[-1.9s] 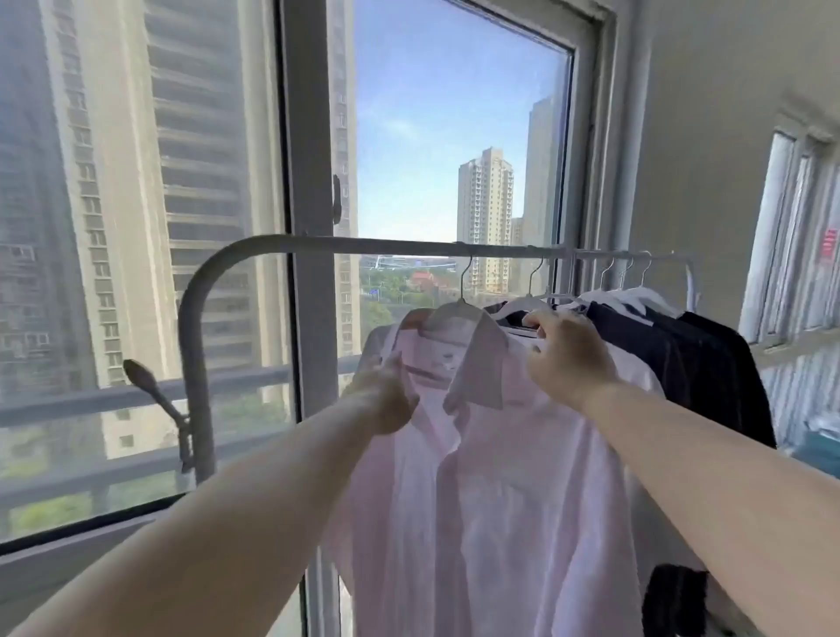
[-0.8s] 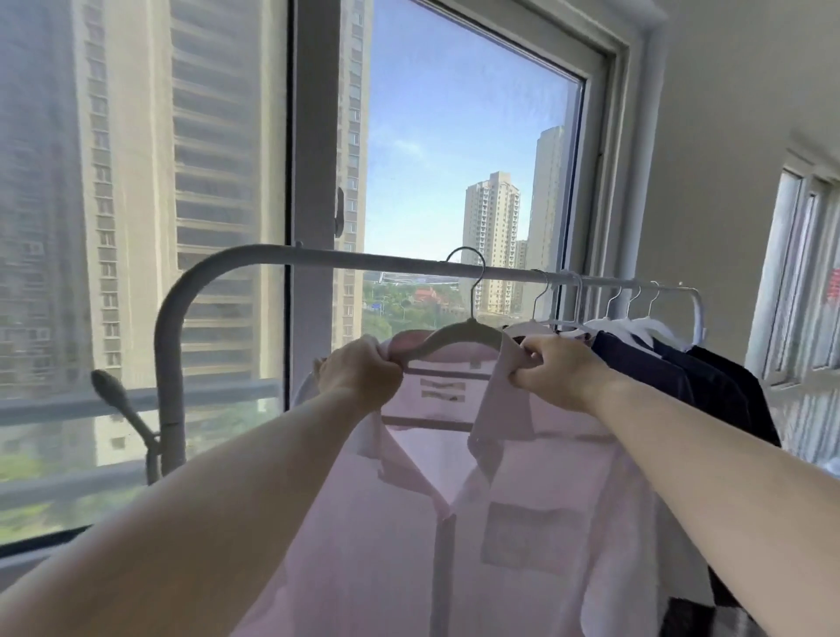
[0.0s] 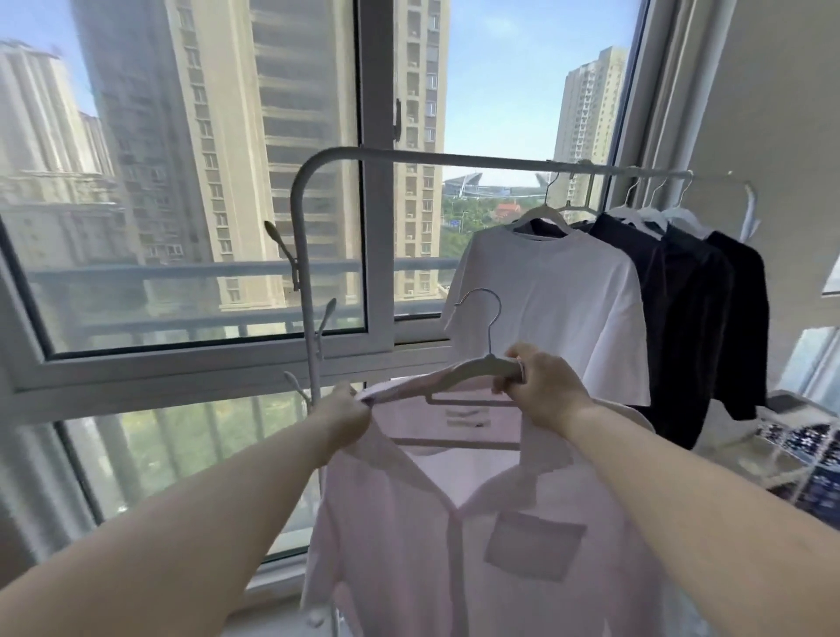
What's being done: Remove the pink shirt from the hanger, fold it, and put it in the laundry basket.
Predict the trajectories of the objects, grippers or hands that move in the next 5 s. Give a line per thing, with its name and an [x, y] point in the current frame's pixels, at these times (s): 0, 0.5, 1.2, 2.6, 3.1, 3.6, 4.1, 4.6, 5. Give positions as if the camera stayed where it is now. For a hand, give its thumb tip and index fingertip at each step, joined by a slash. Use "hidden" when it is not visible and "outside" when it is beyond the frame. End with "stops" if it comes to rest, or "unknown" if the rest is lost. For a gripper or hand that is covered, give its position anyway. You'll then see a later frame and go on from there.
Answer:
pink collared shirt: [472, 545] [331, 622] [241, 627] [266, 530] [361, 413] [360, 376] [319, 406] [158, 507] outside
white clothes hanger: [483, 381] [424, 418] [416, 414] [422, 382] [455, 268] [367, 215] [356, 228] [350, 233] [350, 233]
left hand: [363, 399]/[355, 404] [244, 444]/[240, 442] [151, 512]/[201, 485] [330, 372]/[323, 386] [360, 277]/[364, 288] [332, 250]/[336, 268] [304, 263]/[308, 279] [58, 273]/[89, 276] outside
right hand: [500, 378]/[502, 373] [392, 420]/[406, 420] [402, 423]/[407, 418] [372, 387]/[374, 392] [497, 277]/[493, 297] [416, 228]/[410, 229] [385, 224]/[380, 205] [231, 435]/[238, 444] [124, 445]/[100, 482]

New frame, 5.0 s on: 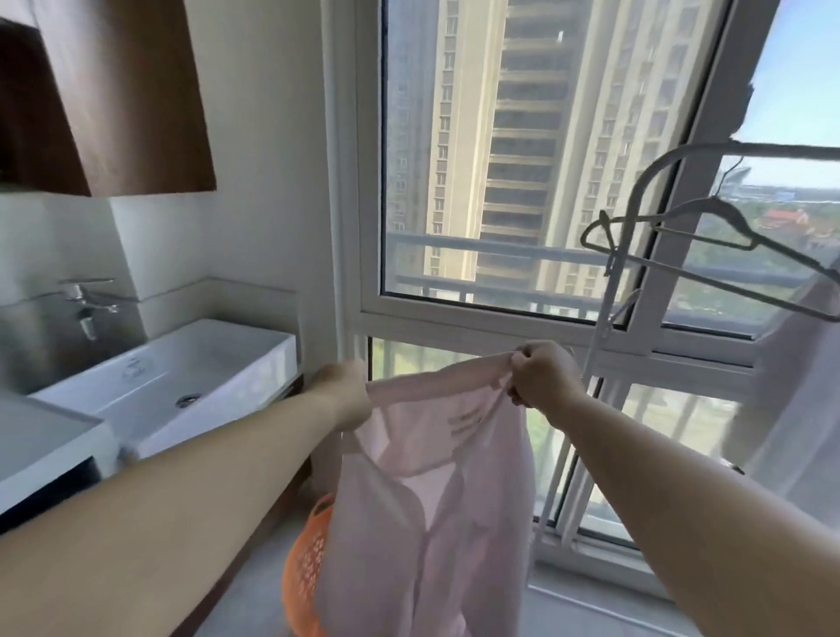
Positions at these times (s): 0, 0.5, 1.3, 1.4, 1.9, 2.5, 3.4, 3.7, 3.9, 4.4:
pink collared shirt: [430, 519] [410, 578] [345, 603] [310, 611] [180, 601] [215, 572] [290, 551] [283, 554] [281, 521] [265, 551]
left hand: [362, 392]/[360, 393] [374, 442]/[384, 444] [295, 445]/[264, 443] [259, 461]/[232, 447] [155, 416]/[135, 450] [159, 415]/[135, 444] [230, 357]/[234, 399] [270, 443]/[239, 453] [222, 361]/[228, 398] [274, 396]/[267, 404]
right hand: [523, 362]/[508, 382] [502, 405]/[491, 427] [409, 391]/[418, 392] [376, 392]/[395, 390] [294, 377]/[326, 418] [343, 369]/[345, 388] [361, 408]/[372, 416] [386, 370]/[400, 392] [357, 363]/[370, 393] [285, 384]/[280, 412]

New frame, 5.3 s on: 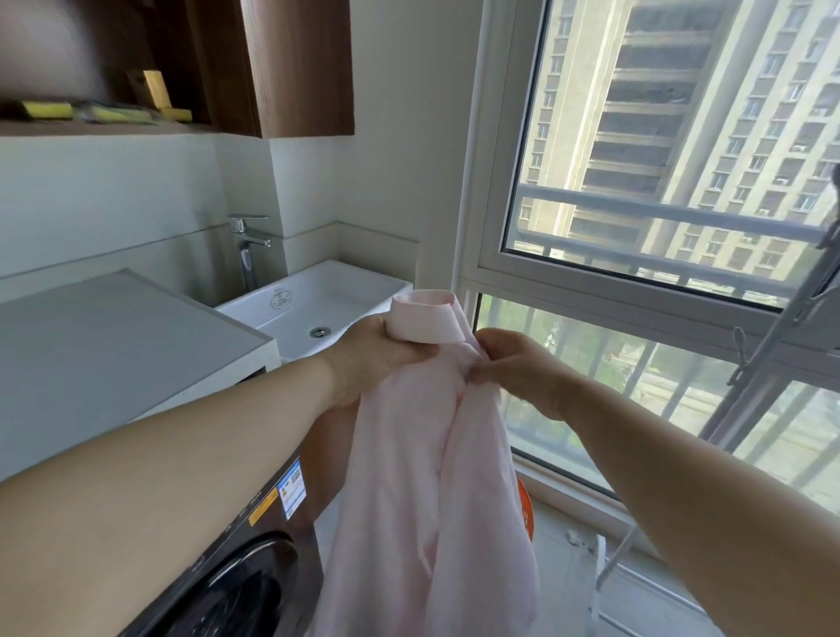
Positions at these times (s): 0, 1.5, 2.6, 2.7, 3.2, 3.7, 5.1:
pink collared shirt: [430, 486] [367, 481] [321, 580] [309, 583] [208, 605] [190, 557] [107, 375]
left hand: [437, 350]/[437, 335] [330, 360]/[344, 335] [273, 441]/[299, 429] [247, 431]/[277, 427] [69, 425]/[75, 405] [49, 398]/[33, 395] outside
right hand: [468, 380]/[460, 368] [447, 414]/[433, 419] [350, 463]/[317, 488] [338, 476]/[307, 503] [322, 503]/[321, 512] [308, 412]/[323, 435] [128, 283]/[143, 285]

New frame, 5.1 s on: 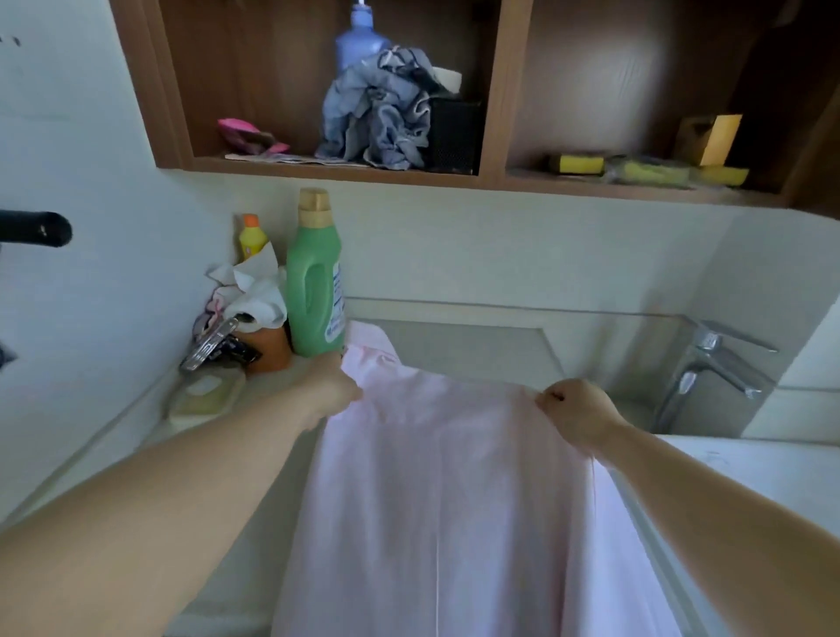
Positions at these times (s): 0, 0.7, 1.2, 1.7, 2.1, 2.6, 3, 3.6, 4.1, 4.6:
pink collared shirt: [459, 512] [461, 471] [480, 549] [481, 591] [460, 583] [488, 550] [498, 494] [479, 493] [477, 487] [472, 473]
left hand: [359, 391]/[351, 376] [388, 367]/[384, 349] [520, 462]/[502, 462] [562, 447]/[557, 456] [362, 444]/[339, 407] [519, 463]/[516, 448] [591, 459]/[560, 419] [612, 479]/[562, 424] [615, 472]/[557, 422] [622, 463]/[560, 419]
right hand: [544, 397]/[561, 419] [502, 367]/[509, 373] [604, 523]/[621, 534] [585, 445]/[580, 449] [638, 530]/[644, 534] [734, 527]/[736, 527] [763, 445]/[761, 450] [744, 540]/[711, 521] [722, 529]/[713, 527] [739, 517]/[726, 493]

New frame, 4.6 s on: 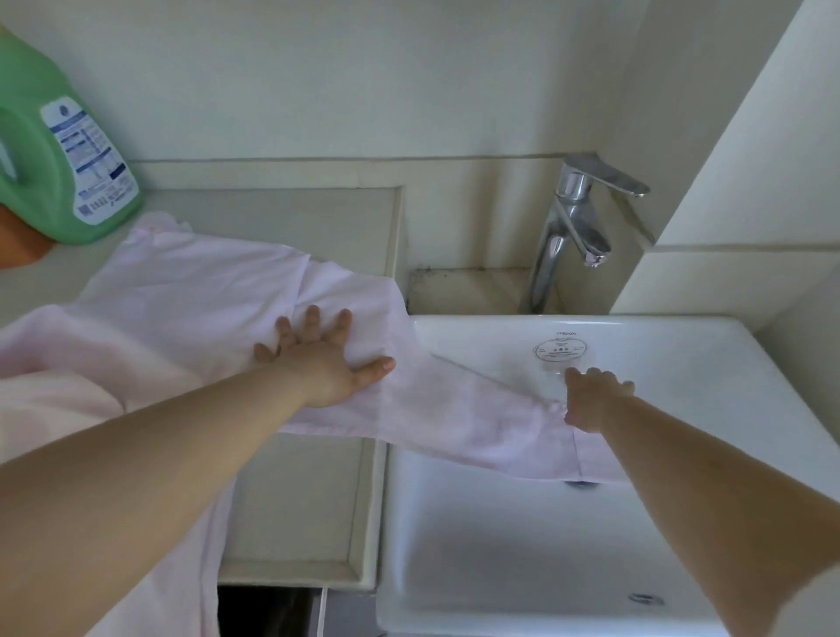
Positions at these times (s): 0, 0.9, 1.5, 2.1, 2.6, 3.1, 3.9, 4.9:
pink collared shirt: [197, 381] [82, 460] [69, 466] [180, 404] [183, 385] [207, 357] [232, 326] [240, 337]
left hand: [390, 361]/[345, 307] [2, 374]/outside [107, 245]/[93, 244] [337, 393]/[348, 367] [387, 380]/[392, 350] [403, 353]/[411, 337] [408, 319]/[410, 309] [449, 415]/[437, 387]
right hand: [573, 405]/[572, 378] [91, 391]/[110, 391] [196, 295]/[234, 262] [521, 355]/[503, 330] [537, 339]/[539, 345] [609, 444]/[613, 443] [611, 414]/[605, 415] [610, 420]/[604, 418]

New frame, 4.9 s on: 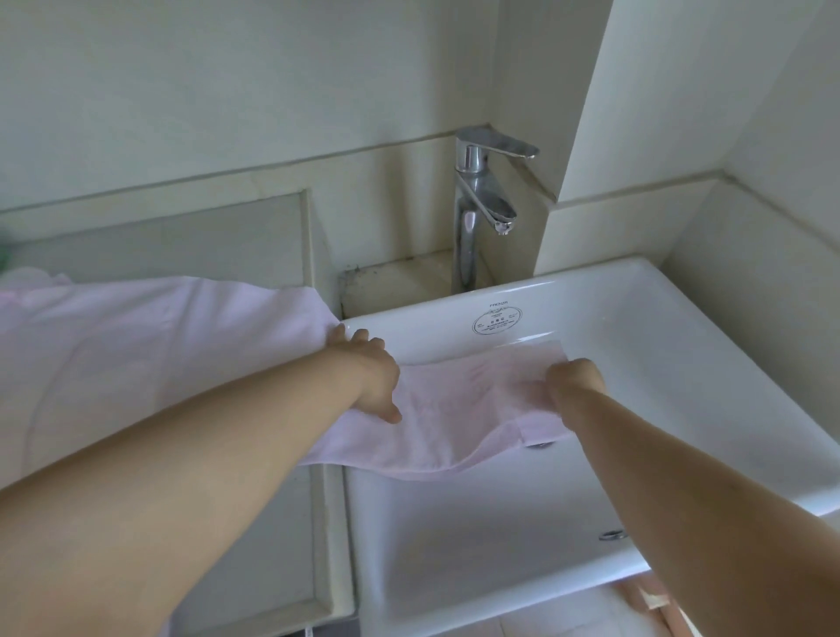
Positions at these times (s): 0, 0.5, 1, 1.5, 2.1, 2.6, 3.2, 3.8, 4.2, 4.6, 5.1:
pink collared shirt: [151, 387] [148, 391] [134, 407] outside outside [5, 549] [14, 579] [86, 551] [151, 492] [152, 431] [159, 420]
left hand: [401, 412]/[384, 386] [390, 434]/[381, 394] [333, 351]/[311, 309] [62, 346]/[121, 276] unknown
right hand: [553, 376]/[549, 375] [546, 385]/[544, 383] [539, 368]/[538, 356] [44, 203]/outside outside [141, 409]/[141, 396] [118, 463]/[151, 404] [192, 475]/[204, 413] [231, 342]/[250, 348] [206, 238]/[218, 250] [218, 270]/[239, 257]

